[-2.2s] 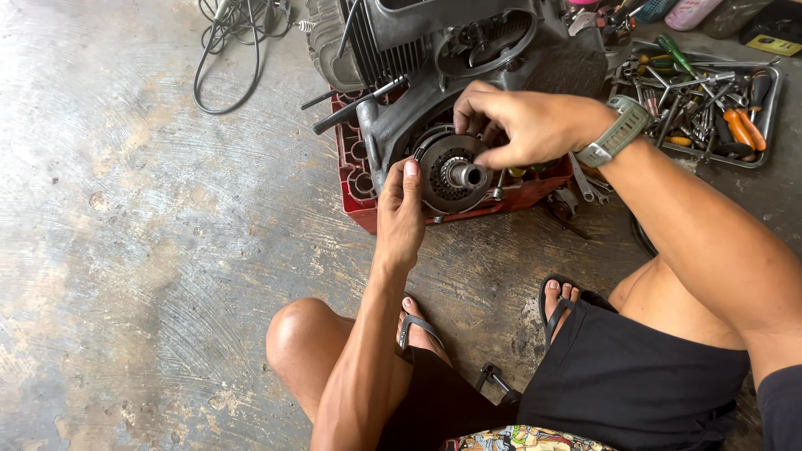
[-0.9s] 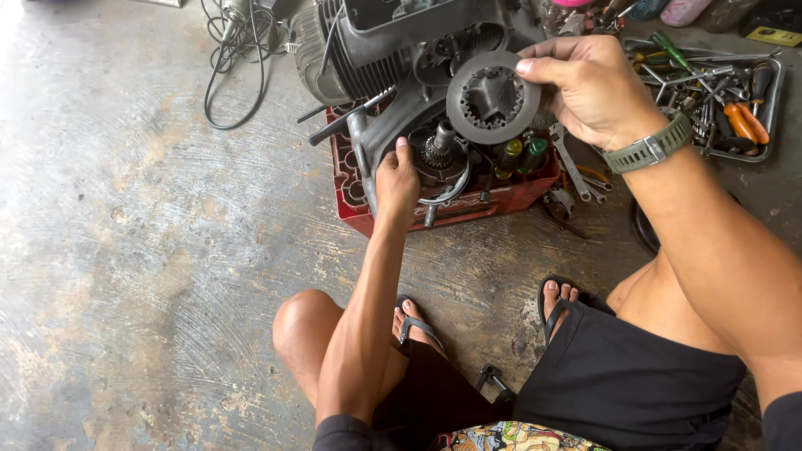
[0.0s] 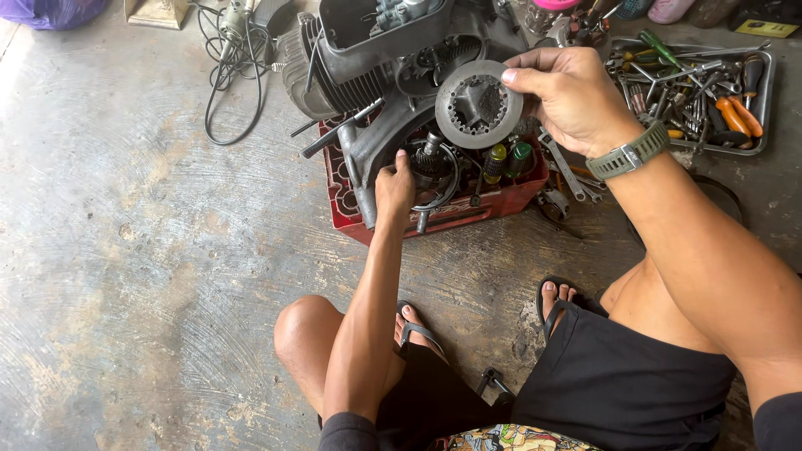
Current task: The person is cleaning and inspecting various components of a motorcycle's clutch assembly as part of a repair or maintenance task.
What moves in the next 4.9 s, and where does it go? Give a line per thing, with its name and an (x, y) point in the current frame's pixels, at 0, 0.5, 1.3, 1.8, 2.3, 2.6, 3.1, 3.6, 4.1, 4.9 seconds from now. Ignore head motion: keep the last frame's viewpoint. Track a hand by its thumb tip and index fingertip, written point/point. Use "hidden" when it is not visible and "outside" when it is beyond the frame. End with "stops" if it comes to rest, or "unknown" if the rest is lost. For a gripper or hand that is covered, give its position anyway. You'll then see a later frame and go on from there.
toothed steel clutch plate: (479, 104) (475, 106) (465, 117) (464, 128) (466, 127) (461, 125) (441, 106) (452, 103) (449, 105) (468, 137)
dark grey rag: (531, 65) (531, 65) (531, 65) (531, 65) (531, 65) (531, 65) (534, 61) (505, 89) (489, 107) (496, 131)
left hand: (400, 150)/(414, 172) (399, 153)/(401, 170) (380, 134)/(381, 129) (425, 149)/(424, 176) (413, 142)/(430, 145) (429, 136)/(433, 136) (410, 116)/(414, 118) (419, 105)/(425, 107) (429, 111)/(413, 86) (454, 135)/(460, 97)
right hand: (504, 77)/(504, 69) (501, 82)/(501, 73) (487, 96)/(485, 87) (481, 105)/(479, 103) (484, 105)/(483, 103) (481, 104)/(478, 94) (514, 83)/(521, 82) (538, 65)/(523, 84) (490, 95)/(497, 51) (494, 128)/(488, 109)

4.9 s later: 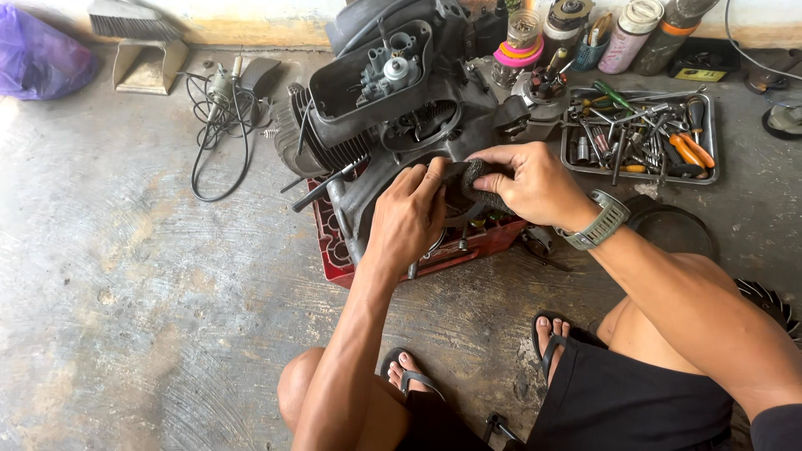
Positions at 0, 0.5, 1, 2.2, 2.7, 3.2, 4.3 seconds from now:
toothed steel clutch plate: (456, 190) (437, 175) (456, 193) (462, 198) (436, 180) (456, 197) (451, 192)
dark grey rag: (480, 182) (467, 170) (477, 181) (478, 182) (466, 179) (477, 184) (475, 179)
left hand: (442, 190)/(446, 156) (422, 177)/(406, 146) (437, 188)/(438, 155) (449, 185)/(450, 159) (420, 182)/(403, 163) (437, 188)/(436, 161) (436, 186)/(432, 156)
right hand: (479, 181)/(472, 164) (461, 162)/(457, 147) (470, 179)/(466, 161) (474, 187)/(471, 164) (464, 169)/(460, 153) (471, 181)/(466, 163) (470, 171)/(468, 151)

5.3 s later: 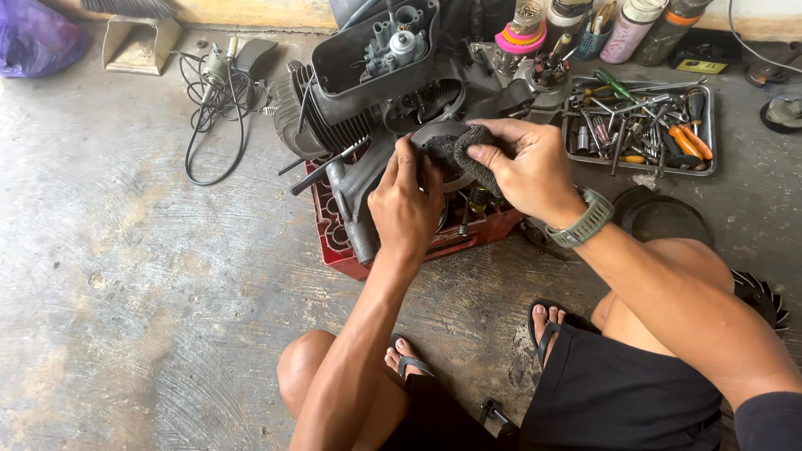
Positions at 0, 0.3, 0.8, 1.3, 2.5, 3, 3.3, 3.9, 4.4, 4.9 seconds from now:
toothed steel clutch plate: (441, 155) (455, 171) (444, 146) (453, 172) (422, 168) (435, 167) (440, 178) (438, 184) (413, 167) (410, 165)
dark grey rag: (472, 154) (480, 159) (476, 141) (477, 164) (453, 150) (446, 151) (449, 154) (446, 143) (442, 178) (454, 167)
left hand: (425, 160)/(410, 137) (439, 164)/(435, 134) (434, 152)/(393, 114) (435, 161)/(440, 133) (384, 165)/(422, 135) (432, 172)/(435, 126) (429, 175)/(443, 139) (421, 177)/(444, 142) (389, 169)/(401, 123) (388, 181)/(388, 116)
right hand: (469, 143)/(469, 124) (475, 150)/(474, 129) (476, 133)/(474, 112) (469, 157)/(466, 135) (461, 179)/(444, 151) (441, 173)/(440, 141) (454, 160)/(440, 145) (454, 161)/(437, 151) (440, 211)/(420, 203) (454, 198)/(431, 188)

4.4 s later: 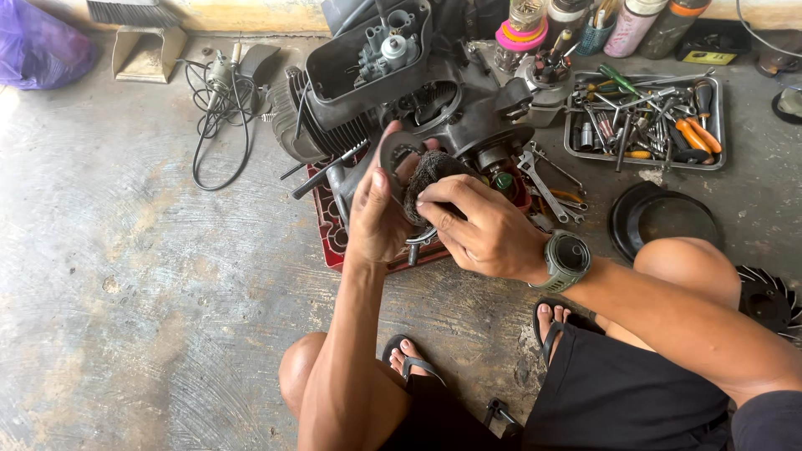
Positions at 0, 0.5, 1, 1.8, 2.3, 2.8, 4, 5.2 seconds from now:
toothed steel clutch plate: (406, 172) (401, 169) (404, 174) (408, 183) (414, 181) (375, 167) (422, 186) (439, 196)
dark grey rag: (432, 182) (445, 171) (446, 171) (456, 159) (447, 152) (538, 72) (445, 168) (448, 177)
left hand: (381, 175)/(394, 127) (379, 186)/(379, 122) (380, 195)/(387, 130) (371, 173)/(402, 141) (395, 177)/(420, 153) (336, 160)/(364, 149) (393, 172)/(410, 184) (428, 173)/(434, 178)
right hand: (431, 215)/(410, 208) (446, 201)/(422, 192) (445, 204)/(422, 195) (449, 192)/(432, 178) (448, 166)/(434, 157) (540, 62)/(525, 49) (440, 172)/(431, 160) (448, 179)/(441, 165)

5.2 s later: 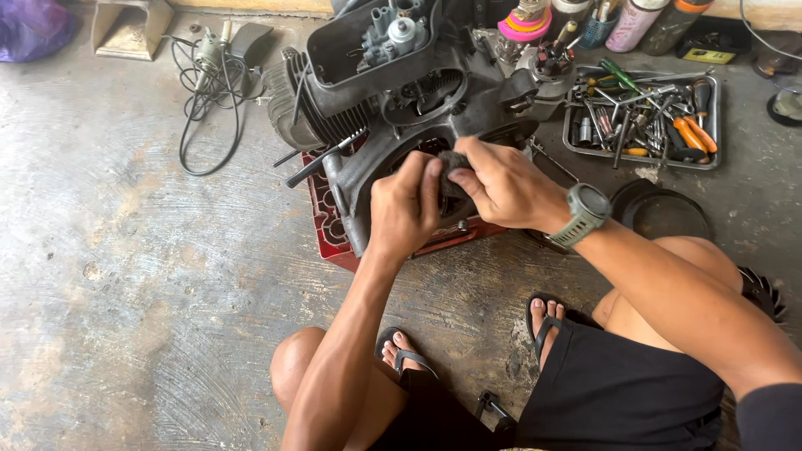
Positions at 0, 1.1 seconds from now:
toothed steel clutch plate: (445, 190) (427, 167)
dark grey rag: (454, 172) (451, 149)
left hand: (435, 166)/(441, 172) (390, 131)/(388, 117)
right hand: (454, 173)/(447, 159) (459, 149)/(454, 148)

